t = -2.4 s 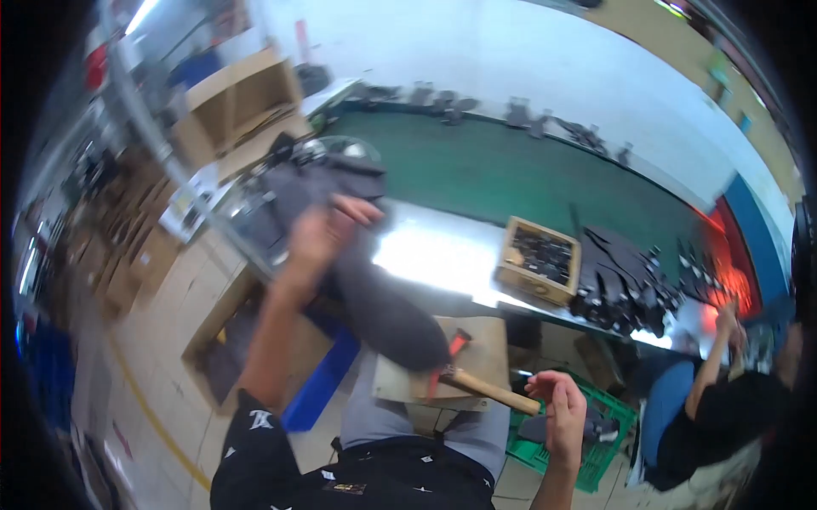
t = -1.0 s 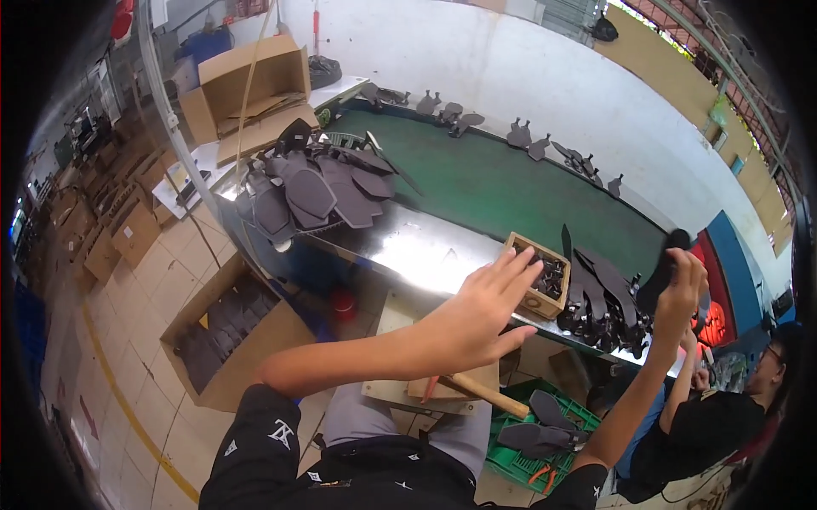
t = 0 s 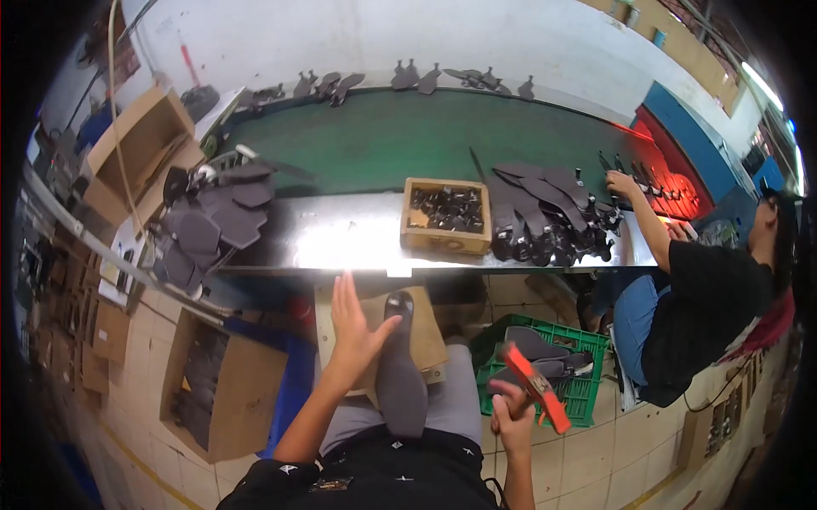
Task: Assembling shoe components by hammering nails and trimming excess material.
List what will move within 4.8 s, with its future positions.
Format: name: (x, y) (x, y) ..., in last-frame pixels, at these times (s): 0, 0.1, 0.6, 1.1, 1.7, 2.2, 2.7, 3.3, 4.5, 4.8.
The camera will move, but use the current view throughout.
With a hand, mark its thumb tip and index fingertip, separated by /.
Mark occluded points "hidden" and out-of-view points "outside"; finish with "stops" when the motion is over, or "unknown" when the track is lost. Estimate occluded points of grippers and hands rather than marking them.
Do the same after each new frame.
red-headed hammer with wooden handle: (529, 393) (535, 392) (540, 358) (556, 321) (540, 345) (501, 309) (410, 294) (439, 288) (496, 337) (448, 339)
small black heel tip with nail: hidden hidden hidden (479, 341) (438, 388) (431, 335) (397, 306) (402, 311) stops
left hand: (392, 314)/(352, 271) (400, 287)/(380, 249) (446, 218)/(456, 216) (461, 349)/(465, 334) (433, 400)/(435, 375) (400, 328)/(378, 285) (400, 320)/(396, 303) (400, 322)/(399, 307) (399, 330)/(383, 275) (391, 329)/(396, 313)
right hand: (496, 398)/(493, 391) (500, 400)/(495, 395) (515, 364)/(517, 348) (502, 339)/(494, 319) (449, 392)/(452, 376) (436, 349)/(440, 337) (408, 315)/(406, 299) (430, 325)/(433, 303) (463, 374)/(462, 335) (439, 378)/(443, 365)

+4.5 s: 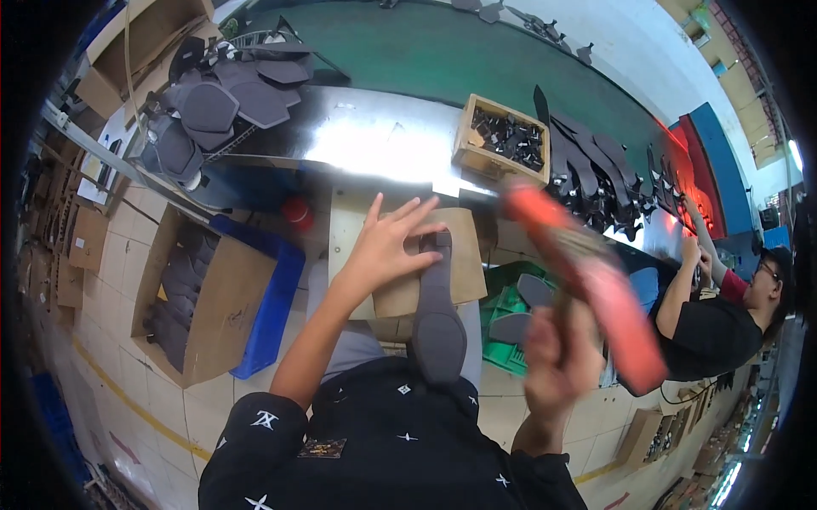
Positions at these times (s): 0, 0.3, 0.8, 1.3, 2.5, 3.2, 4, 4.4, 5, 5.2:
red-headed hammer with wooden handle: (577, 291) (508, 278) (426, 280) (433, 300) (433, 300) (433, 300) (557, 369) (541, 349) (602, 292) (581, 291)
dark gray heeled shoe sole: (437, 310) (437, 314) (421, 419) (421, 464) hidden hidden hidden hidden hidden hidden
dark gray heeled shoe sole: hidden hidden hidden hidden hidden (457, 218) (415, 291) stops
small black heel tip with nail: (442, 238) (441, 241) (433, 360) (455, 421) hidden hidden hidden hidden hidden hidden
small black heel tip with nail: hidden hidden hidden hidden hidden hidden hidden hidden (544, 265) (522, 283)
left hand: (435, 256)/(431, 191) (427, 252)/(437, 235) (425, 385)/(429, 384) (430, 445)/(439, 437) (468, 260)/(472, 223) (493, 256)/(452, 153) (456, 176)/(452, 154) (458, 132)/(461, 121) (536, 281)/(538, 276) (501, 294)/(503, 288)
right hand: (534, 323)/(548, 280) (492, 320)/(499, 306) (447, 312)/(442, 283) (456, 442)/(440, 410) (614, 256)/(613, 256) (519, 326)/(507, 303) (537, 354)/(533, 348) (528, 343)/(521, 340) (563, 285)/(560, 259) (516, 295)/(522, 271)

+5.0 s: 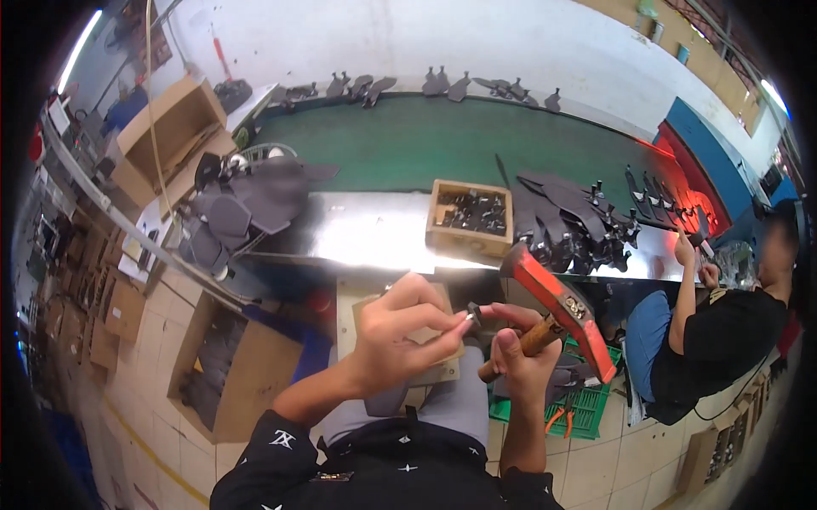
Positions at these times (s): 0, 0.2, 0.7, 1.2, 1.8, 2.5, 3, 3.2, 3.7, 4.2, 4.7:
red-headed hammer with wooden handle: (549, 325) (516, 328) (439, 278) (423, 297) (433, 322) (446, 332) (443, 324) (405, 343) (414, 351) stops
dark gray heeled shoe sole: (387, 393) (387, 393) (398, 367) (399, 376) (394, 375) (391, 375) (396, 405) (389, 446) (376, 441) (428, 437) (464, 451)
small black heel tip with nail: (472, 312) (451, 330) (407, 296) (404, 310) (404, 311) (399, 316) (400, 366) (397, 392) (384, 390) (457, 392) (499, 400)
left hand: (461, 326)/(456, 321) (433, 341)/(429, 334) (412, 317)/(406, 301) (411, 322)/(403, 311) (406, 325)/(407, 310) (408, 335)/(385, 277) (402, 382)/(403, 377) (396, 410)/(382, 417) (391, 407)/(402, 413) (458, 405)/(458, 413) (497, 418)/(499, 423)
right hand: (500, 327)/(499, 305) (449, 341)/(454, 320) (415, 304)/(419, 290) (413, 317)/(409, 302) (431, 358)/(433, 334) (437, 364)/(442, 334) (449, 346)/(447, 314) (422, 365)/(412, 336) (557, 367)/(558, 372) (556, 423)/(569, 420) (550, 452)/(535, 438)

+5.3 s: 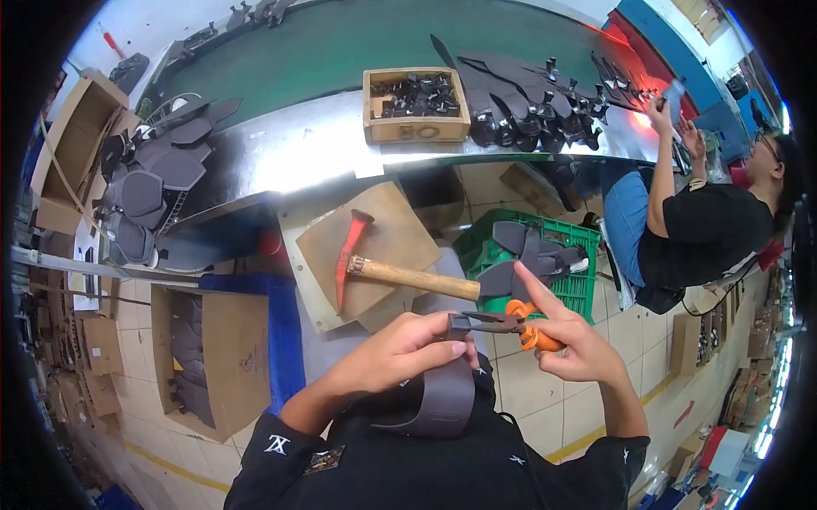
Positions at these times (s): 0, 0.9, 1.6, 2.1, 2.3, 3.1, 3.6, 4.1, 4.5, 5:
orange-handled pliers: (513, 326) (506, 317) (500, 327) (530, 322) (569, 278) (568, 307) stops
dark gray heeled shoe sole: (443, 393) (442, 392) (436, 391) (425, 403) (430, 409) (468, 434) (459, 439) (450, 422) (443, 348) (119, 277)
small black heel tip with nail: (457, 324) (449, 332) (442, 317) (437, 337) (443, 345) (487, 373) (473, 375) hidden hidden hidden
left hand: (462, 346)/(471, 348) (456, 344)/(460, 353) (445, 340)/(450, 351) (441, 361)/(447, 375) (447, 371)/(454, 383) (494, 398)/(493, 413) (480, 396)/(484, 415) (450, 383)/(449, 382) (423, 375)/(435, 328) (96, 280)/(93, 277)
right hand: (546, 355)/(523, 337) (544, 347)/(514, 330) (504, 366)/(521, 343) (528, 355)/(534, 342) (570, 291)/(569, 305) (534, 328)/(479, 311) (505, 375)/(454, 377) (448, 370)/(418, 343) (464, 281)/(448, 261) (248, 84)/(253, 78)

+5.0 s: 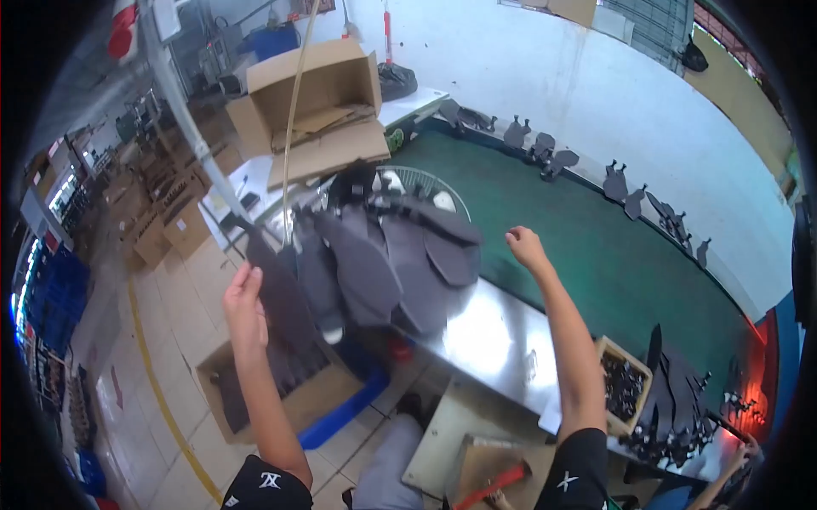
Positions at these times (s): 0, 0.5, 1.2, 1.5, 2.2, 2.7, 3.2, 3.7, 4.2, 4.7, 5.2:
red-headed hammer with wooden handle: (495, 491) (495, 491) (495, 491) (495, 491) (495, 491) (496, 483) outside outside outside outside (598, 499)
dark gray heeled shoe sole: (281, 293) (313, 290) hidden hidden hidden hidden hidden hidden hidden hidden hidden
dark gray heeled shoe sole: hidden hidden hidden hidden (698, 463) outside outside stops
left hand: (256, 272)/(253, 258) (308, 249)/(294, 239) (288, 295)/(274, 284) (387, 393)/(382, 366) (598, 491)/(621, 469) outside/(449, 458) (554, 424)/(563, 402) (579, 363)/(577, 360) outside outside (512, 468)/(521, 435)
right hand: (502, 234)/(506, 229) (468, 231)/(473, 226) (470, 194)/(481, 180) (681, 317)/(681, 335) (677, 423)/(671, 418) (508, 505)/(543, 485) outside outside outside outside outside

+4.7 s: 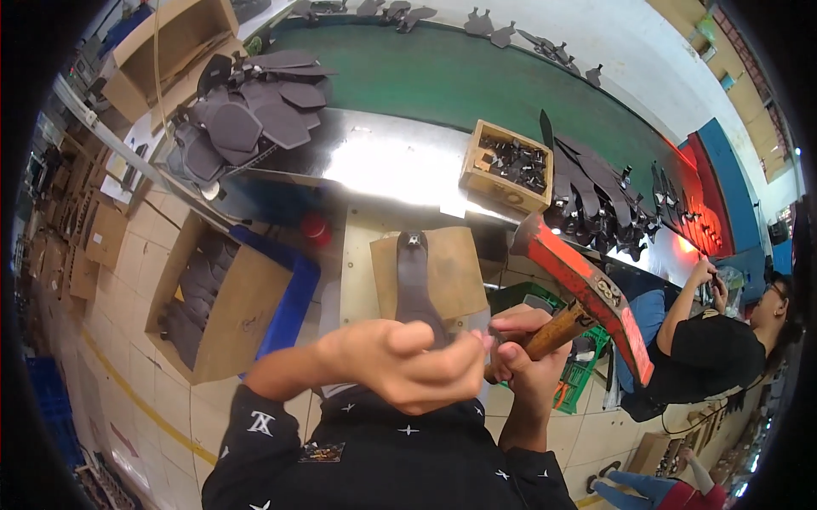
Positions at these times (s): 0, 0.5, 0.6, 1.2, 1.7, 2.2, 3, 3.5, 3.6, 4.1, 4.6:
red-headed hammer with wooden handle: (574, 310) (537, 260) (541, 270) (551, 302) (476, 223) (418, 238) (457, 261) (448, 267) (463, 261) (502, 251) (439, 288)
dark gray heeled shoe sole: (415, 293) (415, 293) (415, 293) (415, 293) (417, 310) (425, 319) (426, 320) (427, 316) (427, 318) (421, 321) (424, 417)
small black heel tip with nail: (493, 334) (476, 291) (477, 302) (466, 328) (440, 247) (434, 249) (425, 252) (424, 256) (424, 257) (425, 278) (458, 367)
left hand: (455, 343)/(462, 350) (429, 262)/(420, 218) (433, 264)/(424, 219) (461, 340)/(459, 317) (424, 252)/(417, 228) (428, 264)/(423, 250) (426, 266)/(428, 249) (430, 275)/(402, 205) (429, 280)/(403, 213) (422, 298)/(430, 282) (452, 391)/(447, 400)
right hand: (496, 347)/(498, 323) (486, 301)/(485, 292) (487, 306)/(483, 299) (479, 339)/(477, 325) (448, 256)/(449, 248) (440, 260)/(435, 243) (461, 312)/(473, 269) (452, 307)/(461, 269) (472, 311)/(478, 274) (498, 290)/(508, 253) (478, 367)/(437, 359)

